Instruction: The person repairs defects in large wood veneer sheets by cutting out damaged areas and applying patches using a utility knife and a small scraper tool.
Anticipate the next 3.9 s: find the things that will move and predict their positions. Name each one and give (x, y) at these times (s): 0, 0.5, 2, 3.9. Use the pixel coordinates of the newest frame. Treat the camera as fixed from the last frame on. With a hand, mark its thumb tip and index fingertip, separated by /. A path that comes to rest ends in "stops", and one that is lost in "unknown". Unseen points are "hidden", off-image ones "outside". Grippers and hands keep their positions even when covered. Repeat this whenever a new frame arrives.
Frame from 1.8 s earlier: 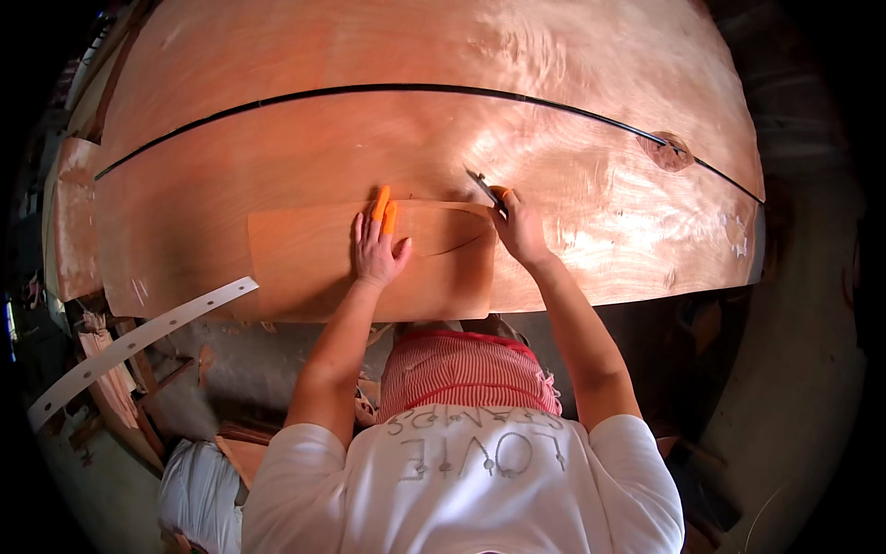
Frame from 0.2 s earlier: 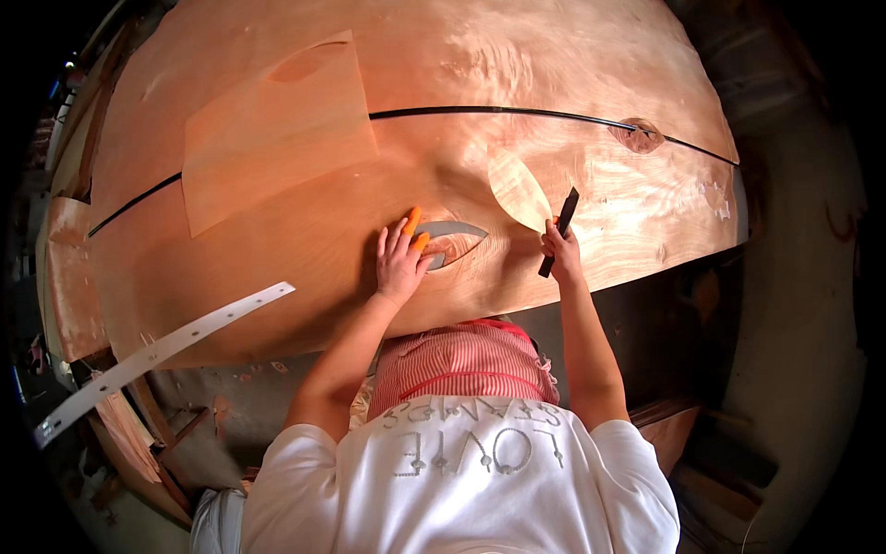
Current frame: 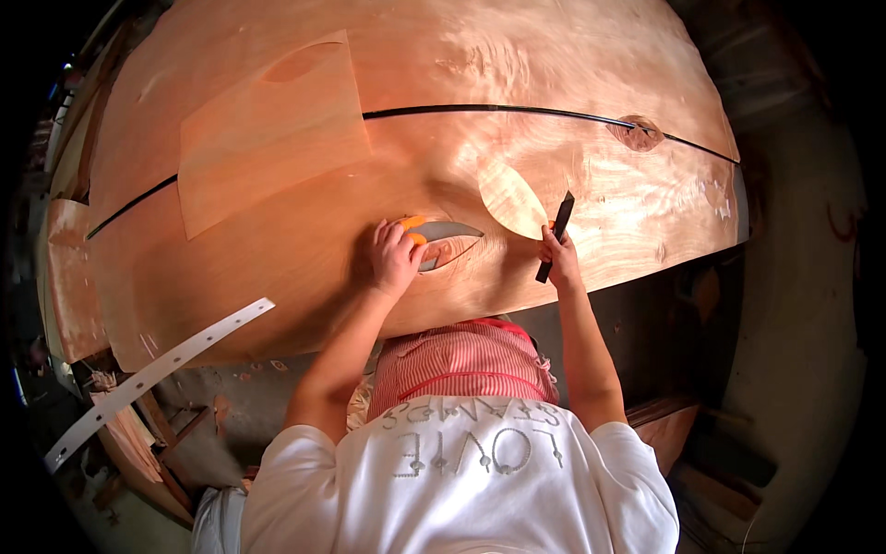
black utility knife: (556, 235) (484, 215) (478, 217) (294, 311)
leaf-shaped veneer patch: (512, 201) (429, 242) (427, 245) (421, 245)
knotted oval veneer cutout: (443, 251) (273, 207) (330, 216) (330, 216)
left hand: (424, 246)/(415, 238) (304, 232)/(281, 219) (400, 285)/(388, 257) (409, 283)/(390, 250)
right hand: (544, 227)/(546, 229) (480, 232)/(485, 231) (476, 228)/(484, 222) (233, 322)/(221, 229)

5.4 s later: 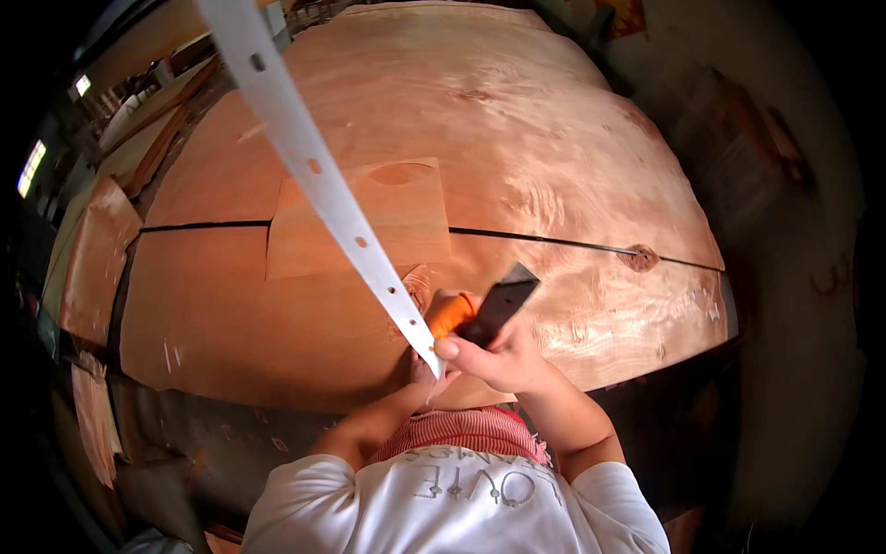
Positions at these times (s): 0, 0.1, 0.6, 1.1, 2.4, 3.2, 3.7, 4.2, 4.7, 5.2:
black utility knife: (496, 307) (498, 285) (542, 310) (592, 374) (461, 328) (466, 331) (539, 340) (535, 335) stops
long white perforated tape: (318, 173) (341, 174) (468, 251) stops
short white tape strip: hidden hidden (530, 273) (573, 380) (445, 338) (458, 338) (522, 338) stops
right hand: (436, 346)/(433, 348) (443, 309)/(448, 318) (556, 260)/(549, 272) (580, 374)/(569, 374) (449, 338)/(449, 343) (472, 339)/(475, 339) (527, 344)/(522, 348) stops

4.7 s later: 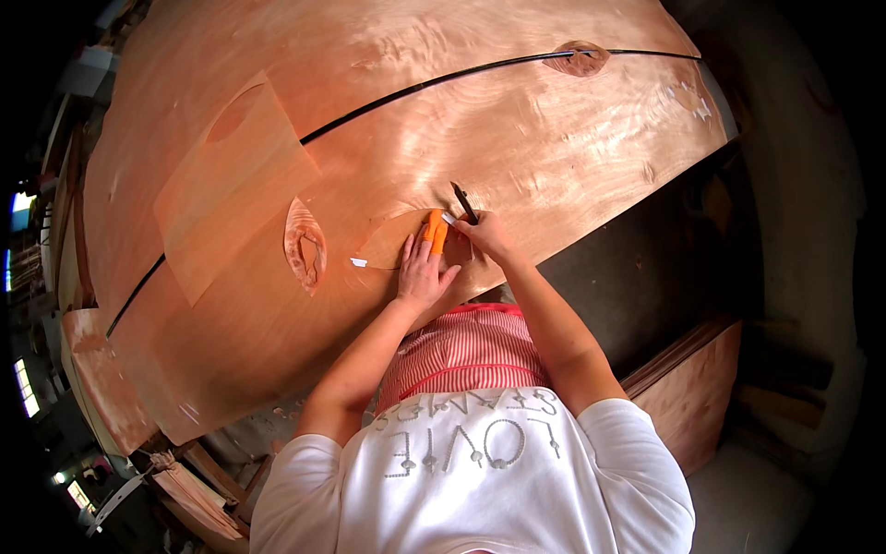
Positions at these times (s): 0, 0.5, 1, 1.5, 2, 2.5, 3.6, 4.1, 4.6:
black utility knife: (467, 206) (462, 207) (462, 208) (475, 220) (474, 212) (516, 203) (464, 205) (466, 214) (429, 208)
short white tape strip: (450, 219) (448, 219) (452, 223) (464, 222) (467, 222) (497, 211) (456, 215) (436, 217) (416, 220)
left hand: (457, 268)/(441, 231) (452, 272)/(432, 237) (461, 267)/(446, 235) (465, 269)/(452, 229) (462, 270)/(451, 228) (468, 260)/(450, 232) (455, 253)/(448, 218) (453, 255)/(447, 224) (387, 248)/(370, 218)
right hand: (457, 223)/(458, 228) (455, 227)/(456, 231) (456, 225)/(457, 230) (479, 231)/(483, 231) (485, 222)/(488, 220) (508, 218)/(509, 226) (457, 221)/(458, 228) (465, 229)/(468, 232) (428, 226)/(425, 220)

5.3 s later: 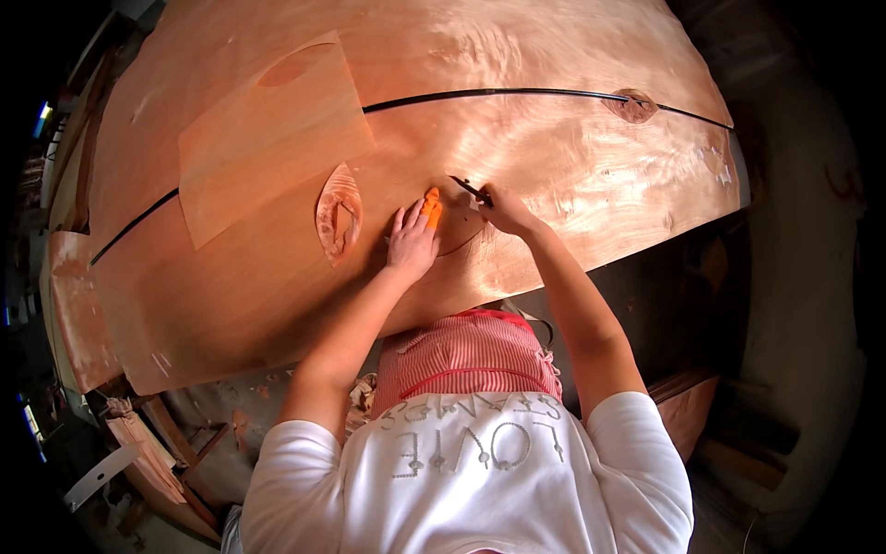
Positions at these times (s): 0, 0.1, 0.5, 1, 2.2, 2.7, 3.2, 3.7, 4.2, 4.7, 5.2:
black utility knife: (473, 191) (489, 209) (459, 240) (464, 245) (363, 247) (352, 255) (280, 303) hidden outside (233, 342) (189, 408)
small rectangular veneer sheet: (274, 136) (274, 136) (274, 136) (274, 136) (236, 214) (256, 411) (285, 458) (273, 468) (265, 449) (250, 476) (218, 490)
knotted oval veneer cutout: (338, 213) (338, 213) (338, 213) (338, 213) (356, 223) hidden hidden hidden hidden hidden hidden
short white tape strip: (473, 204) (485, 225) (449, 253) (453, 253) hidden hidden hidden hidden hidden hidden hidden
left hand: (435, 240)/(432, 215) (445, 253)/(437, 217) (434, 273)/(429, 244) (437, 273)/(431, 245) (245, 235)/(239, 230) (309, 438)/(300, 436) (285, 474)/(279, 472) (275, 484)/(271, 481) (263, 461)/(261, 459) (252, 494)/(247, 491) (220, 504)/(215, 502)
right hand: (476, 210)/(482, 202) (484, 224)/(489, 222) (454, 252)/(461, 248) (463, 258)/(473, 247) (385, 257)/(372, 236) (459, 378)/(453, 370) (252, 336)/(251, 240) unknown

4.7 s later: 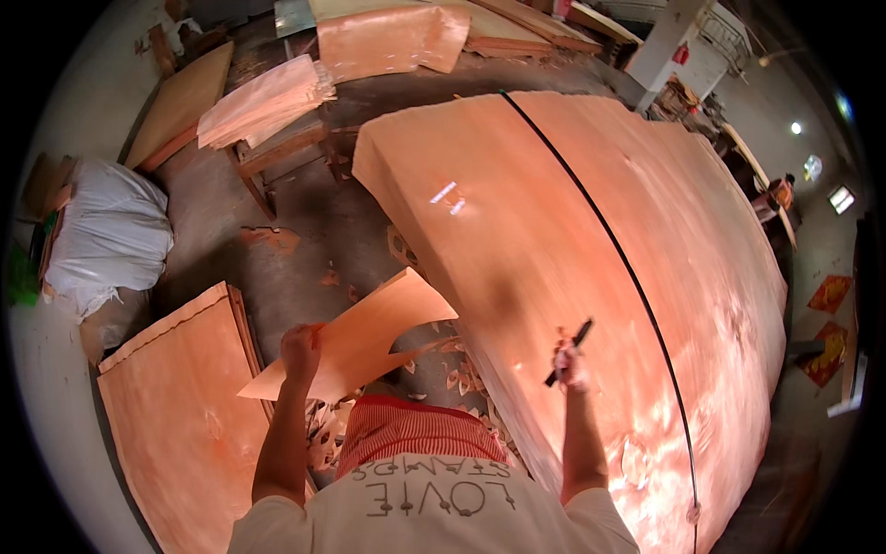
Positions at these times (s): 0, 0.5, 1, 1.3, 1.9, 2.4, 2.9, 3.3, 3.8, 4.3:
black utility knife: (569, 352) (430, 248) (366, 158) (352, 116) (365, 100) (374, 97) (393, 112) (384, 109) (386, 108) (438, 114)
small rectangular veneer sheet: (360, 339) (279, 249) (256, 140) (253, 99) (266, 87) (289, 71) hidden hidden hidden hidden
short white tape strip: hidden hidden (367, 175) (352, 126) (355, 102) (377, 92) (400, 110) (396, 110) (398, 110) (440, 108)
large veneer sheet: (581, 298) (581, 298) (581, 298) (581, 298) (581, 298) (581, 298) (581, 298) (581, 298) (502, 104) (507, 81)
left hand: (319, 334)/(322, 326) (250, 245)/(253, 237) (225, 141)/(225, 138) (229, 93)/(227, 92) (260, 71)/(259, 72) (329, 62)/(333, 56) (401, 88)/(410, 90) (435, 107)/(432, 109) (423, 111)/(420, 112) (427, 92)/(428, 95)
right hand: (573, 342)/(566, 332) (420, 247)/(417, 248) (359, 161)/(356, 162) (345, 117)/(341, 120) (367, 95)/(366, 95) (375, 93)/(373, 96) (394, 110)/(392, 110) (389, 108)/(389, 108) (392, 106)/(390, 107) (434, 107)/(432, 110)

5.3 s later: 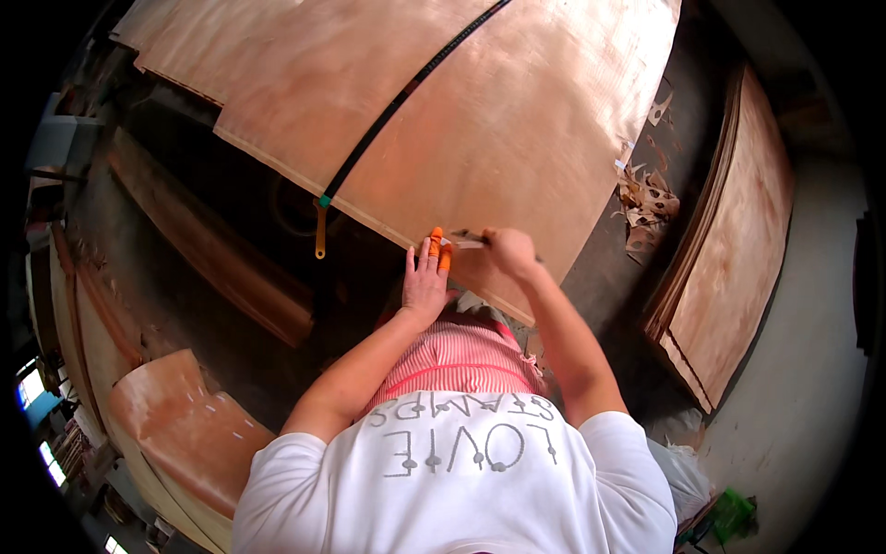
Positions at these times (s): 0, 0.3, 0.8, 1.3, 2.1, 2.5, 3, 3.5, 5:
black utility knife: (478, 238) (490, 210) (523, 242) (511, 260) (366, 142) (313, 105) (278, 112) (295, 176) hidden
short white tape strip: (464, 244) (467, 214) (497, 235) (487, 251) (338, 144) (293, 106) (258, 121) (269, 198) hidden
long black strip: (443, 54) (443, 54) (443, 54) (443, 54) (443, 54) (443, 54) (443, 54) (443, 54) (391, 2)
large veneer sheet: (478, 90) (478, 90) (478, 90) (478, 90) (478, 90) (478, 90) (478, 90) (478, 90) (425, 17)
left hand: (456, 292)/(445, 247) (455, 283)/(444, 249) (452, 264)/(436, 225) (401, 223)/(382, 188) (285, 190)/(263, 167) (265, 165)/(255, 134) (248, 164)/(244, 136) (235, 153)/(241, 137) (297, 243)/(297, 247)
right hand: (488, 244)/(490, 242) (483, 225)/(483, 227) (508, 242)/(505, 246) (499, 258)/(495, 257) (351, 146)/(351, 150) (300, 107)/(303, 111) (266, 123)/(267, 126) (278, 179)/(284, 186) (314, 136)/(312, 119)

